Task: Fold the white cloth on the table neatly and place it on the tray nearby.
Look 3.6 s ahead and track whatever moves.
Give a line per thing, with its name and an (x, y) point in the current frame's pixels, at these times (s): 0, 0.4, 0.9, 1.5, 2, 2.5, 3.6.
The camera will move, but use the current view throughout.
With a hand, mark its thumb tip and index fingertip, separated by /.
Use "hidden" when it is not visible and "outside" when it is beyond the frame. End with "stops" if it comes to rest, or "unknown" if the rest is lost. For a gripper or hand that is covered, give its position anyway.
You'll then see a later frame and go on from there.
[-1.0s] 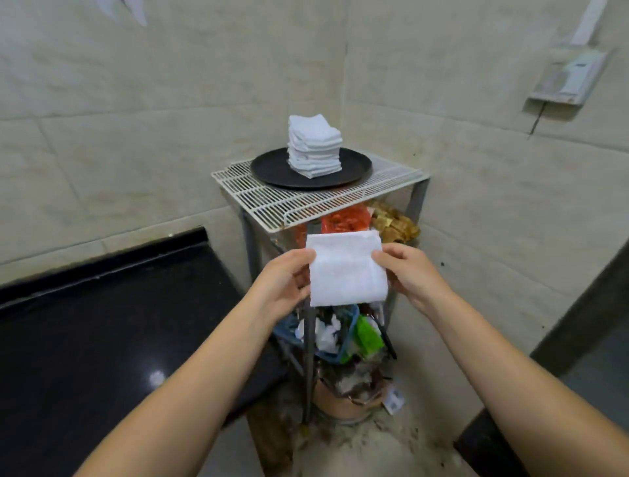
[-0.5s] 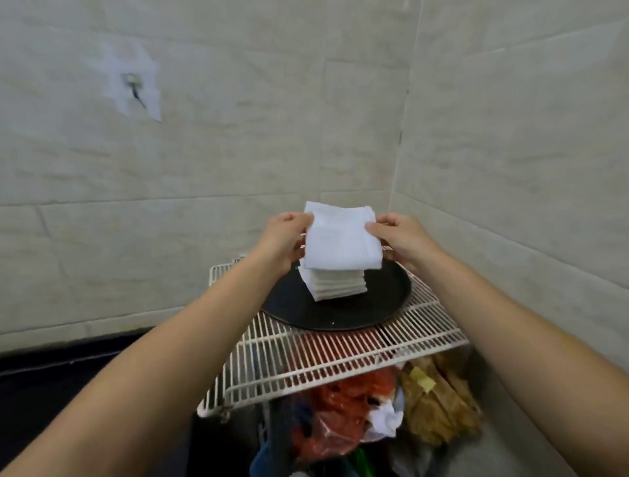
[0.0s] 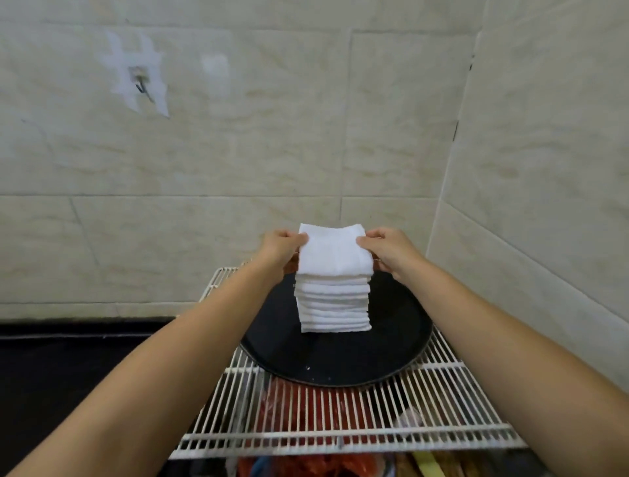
left hand: (307, 237)/(302, 241) (281, 244)/(285, 264) (304, 245)/(333, 268) (312, 236)/(328, 273) (337, 261)/(328, 280) (331, 232)/(351, 265) (300, 259)/(331, 278)
right hand: (357, 239)/(357, 237) (379, 243)/(373, 251) (356, 239)/(330, 266) (387, 301)/(390, 306) (359, 287)/(392, 299) (378, 300)/(401, 308) (386, 258)/(359, 266)

